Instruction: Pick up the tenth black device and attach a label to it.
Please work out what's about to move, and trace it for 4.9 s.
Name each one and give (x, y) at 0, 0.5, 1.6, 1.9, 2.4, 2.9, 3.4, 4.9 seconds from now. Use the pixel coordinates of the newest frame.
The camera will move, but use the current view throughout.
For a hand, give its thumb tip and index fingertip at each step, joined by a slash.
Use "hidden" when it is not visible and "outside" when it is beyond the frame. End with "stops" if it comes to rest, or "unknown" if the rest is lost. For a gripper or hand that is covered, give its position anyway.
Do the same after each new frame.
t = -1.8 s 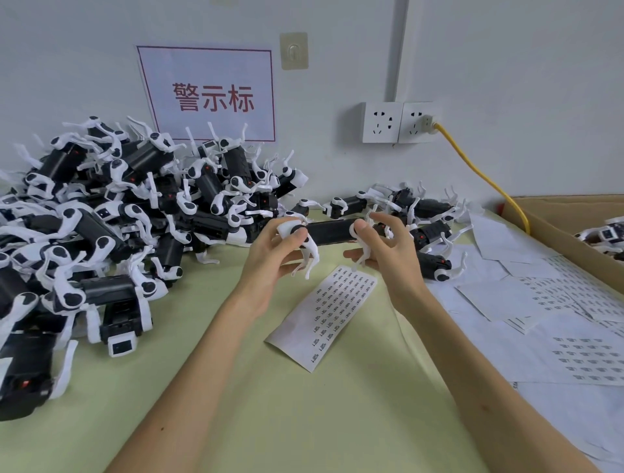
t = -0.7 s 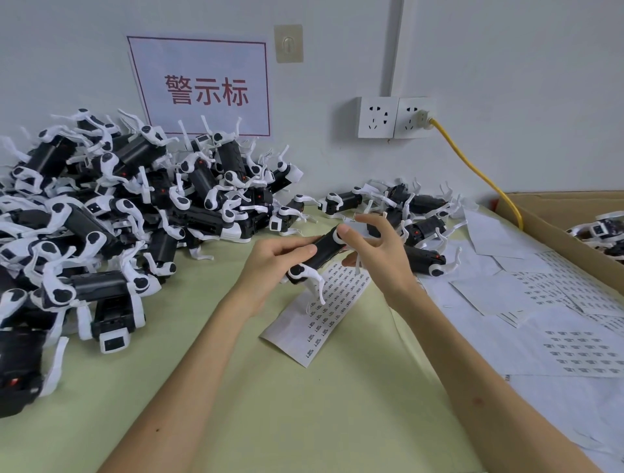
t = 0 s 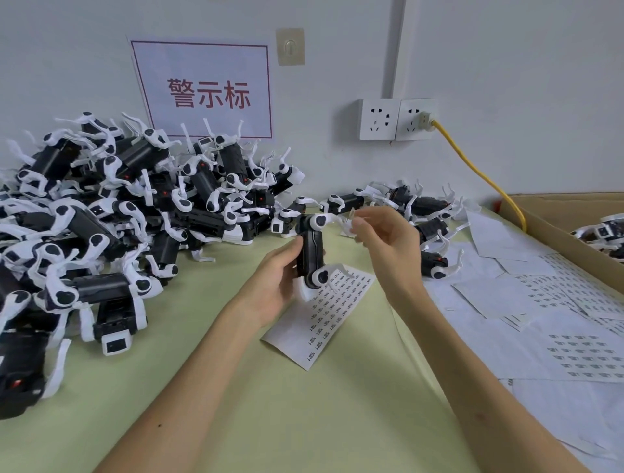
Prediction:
black robot dog toy with white legs: (312, 251) (321, 252) (324, 253) (324, 253) (324, 254) (324, 255) (319, 255) (320, 263)
left hand: (302, 238)/(324, 246) (310, 238)/(329, 242) (317, 243)/(330, 236) (319, 245)/(330, 238) (318, 245)/(330, 238) (316, 247)/(329, 240) (312, 238)/(337, 239) (318, 242)/(343, 252)
right hand: (355, 221)/(353, 218) (335, 236)/(333, 242) (336, 234)/(335, 240) (337, 235)/(334, 241) (338, 234)/(335, 241) (334, 237)/(341, 249) (325, 237)/(333, 248) (329, 255)/(341, 256)

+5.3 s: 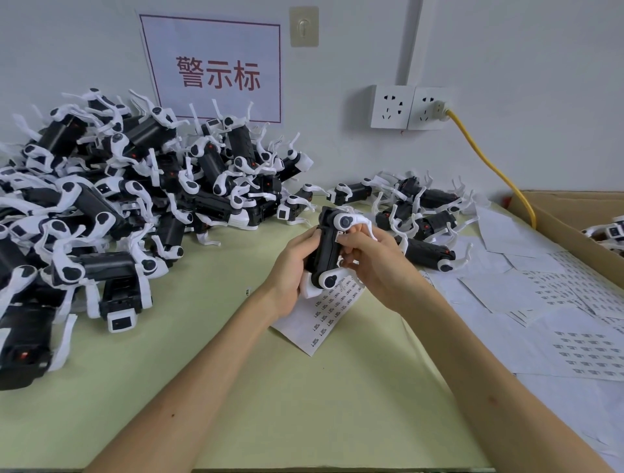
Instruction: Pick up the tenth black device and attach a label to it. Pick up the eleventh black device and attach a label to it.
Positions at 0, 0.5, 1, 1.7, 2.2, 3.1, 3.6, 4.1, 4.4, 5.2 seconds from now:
black robot dog toy with white legs: (326, 249) (326, 248) (324, 244) (342, 259) outside hidden hidden hidden hidden hidden
black robot dog toy with white legs: (211, 206) (211, 206) (211, 206) (211, 206) (211, 206) (211, 206) (219, 212) (286, 204) (364, 231) (343, 220)
small white label sticker: hidden (339, 235) (335, 230) (358, 253) hidden hidden hidden hidden hidden hidden
left hand: (320, 231)/(346, 232) (319, 230)/(343, 233) (324, 227)/(344, 242) (310, 227)/(327, 246) (297, 228)/(316, 239) (303, 253)/(317, 250) unknown
right hand: (337, 241)/(351, 243) (336, 239)/(355, 242) (340, 249)/(356, 246) (369, 236)/(355, 255) (531, 227)/(504, 211) (207, 235)/(199, 162) (218, 239)/(205, 187) (278, 232)/(258, 197) (342, 226)/(345, 212) (350, 240)/(341, 198)

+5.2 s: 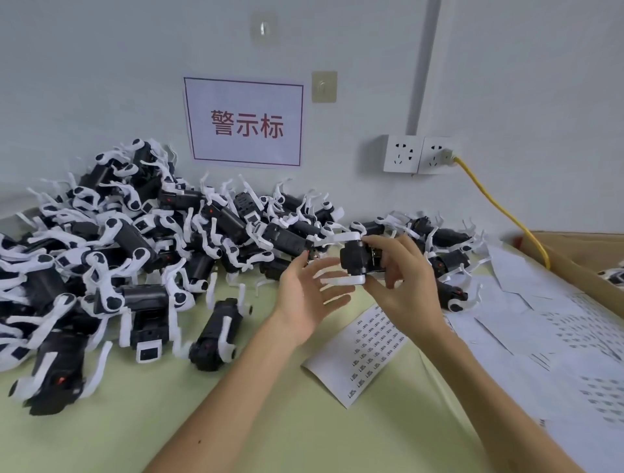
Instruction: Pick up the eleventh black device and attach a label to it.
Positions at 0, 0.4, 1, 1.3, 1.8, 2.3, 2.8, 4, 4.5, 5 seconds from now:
black robot dog toy with white legs: (361, 257) (351, 261) (338, 255) (334, 251) (339, 244) (352, 277) (316, 284) (327, 285) (324, 285) (331, 295)
white label sheet: (359, 352) (359, 352) (359, 352) (359, 352) (359, 352) (359, 352) (357, 350) (359, 346) (364, 340) (366, 339)
left hand: (314, 250)/(342, 263) (339, 258)/(353, 258) (338, 273)/(338, 250) (336, 271)/(326, 256) (310, 236)/(327, 244) (349, 255)/(373, 282) (326, 254)/(326, 265) (354, 282)/(365, 274) (347, 275)/(369, 271) (361, 289)/(370, 288)
right hand: (368, 277)/(362, 238) (369, 264)/(348, 239) (340, 281)/(343, 242) (342, 279)/(344, 243) (349, 266)/(354, 239) (381, 243)/(368, 248) (370, 322)/(384, 290) (362, 283)/(362, 274) (363, 282)/(367, 275) (377, 275)/(377, 282)

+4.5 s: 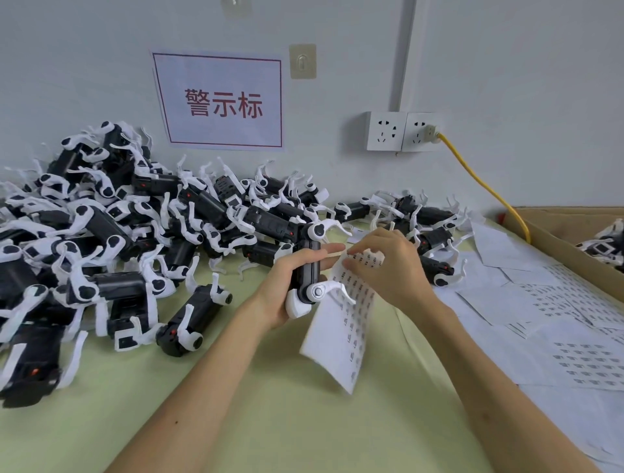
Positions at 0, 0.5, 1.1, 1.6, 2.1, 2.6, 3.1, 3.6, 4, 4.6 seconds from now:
black robot dog toy with white legs: (306, 266) (313, 275) (321, 281) (324, 285) (322, 284) (325, 284) (316, 270) (306, 261) (306, 258) (314, 261)
white label sheet: (343, 317) (345, 316) (358, 316) (362, 316) (360, 313) (370, 305) (349, 321) (334, 299) (328, 296) (328, 302)
left hand: (327, 254)/(350, 250) (341, 267)/(350, 267) (348, 280)/(366, 264) (350, 291)/(352, 286) (349, 287)/(366, 269) (351, 283)/(368, 266) (343, 276)/(342, 265) (331, 267)/(322, 252) (327, 264)/(321, 258) (336, 271)/(329, 264)
right hand: (345, 261)/(349, 254) (359, 254)/(359, 261) (374, 248)/(365, 254) (376, 234)/(370, 240) (369, 253)/(374, 242) (387, 236)/(381, 232) (352, 256)/(348, 255) (343, 259)/(340, 254) (343, 259)/(338, 256) (345, 267)/(342, 271)

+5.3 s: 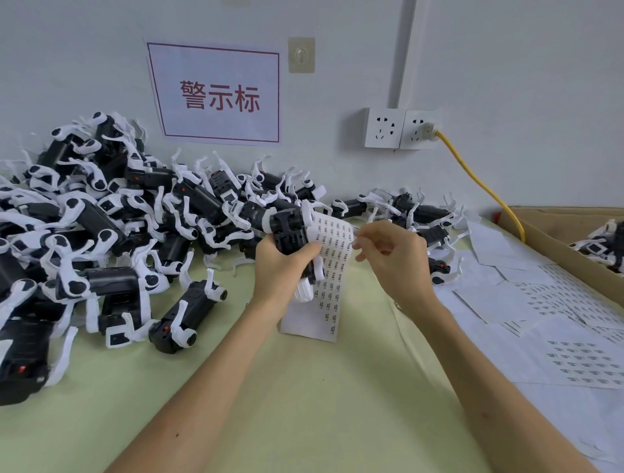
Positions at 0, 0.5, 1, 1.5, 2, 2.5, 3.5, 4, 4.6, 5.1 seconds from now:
black robot dog toy with white legs: (293, 244) (305, 254) (299, 250) (315, 256) (324, 262) (324, 264) (313, 262) stops
white label sheet: (322, 278) (320, 313) stops
small white label sticker: (354, 238) (346, 239) (341, 235) (341, 239) hidden hidden (327, 244) hidden hidden hidden
left hand: (316, 252)/(312, 251) (328, 248)/(332, 247) (323, 241)/(332, 237) (348, 260)/(340, 252) (351, 269)/(350, 261) (351, 271)/(336, 275) (294, 217)/(337, 242) (301, 217)/(340, 239) stops
right hand: (364, 240)/(357, 237) (351, 241)/(347, 235) (353, 244)/(345, 236) (350, 238)/(342, 241) (353, 241)/(350, 248) (346, 249)/(345, 252) (329, 247)/(329, 254) stops

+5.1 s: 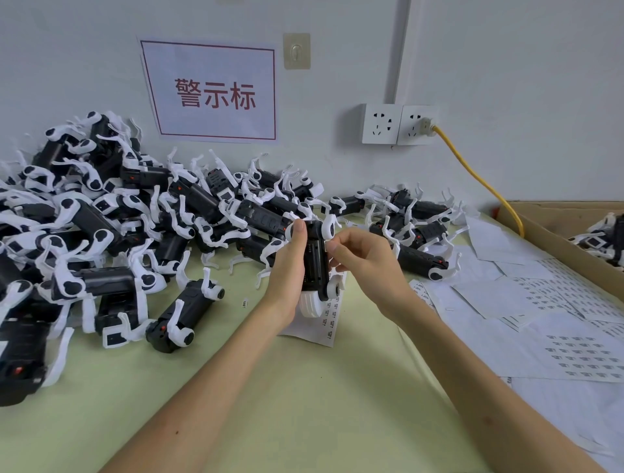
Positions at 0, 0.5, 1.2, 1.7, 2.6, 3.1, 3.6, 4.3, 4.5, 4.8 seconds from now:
black robot dog toy with white legs: (313, 260) (313, 260) (316, 265) (317, 265) (317, 265) (315, 261) (321, 262) (369, 242) (504, 182) hidden
left hand: (298, 218)/(336, 238) (298, 217)/(333, 245) (306, 215)/(348, 246) (307, 215)/(349, 243) (304, 217)/(348, 241) (307, 227)/(337, 246) (325, 229)/(348, 255) (289, 232)/(310, 247) (278, 230)/(290, 233) (272, 246)/(273, 231)
right hand: (327, 243)/(327, 254) (324, 242)/(344, 263) (329, 250)/(343, 258) (321, 250)/(344, 258) (327, 253)/(340, 258) (328, 242)/(338, 229) (350, 225)/(337, 221) (399, 226)/(379, 241) (535, 215)/(491, 211) (546, 221)/(511, 202)

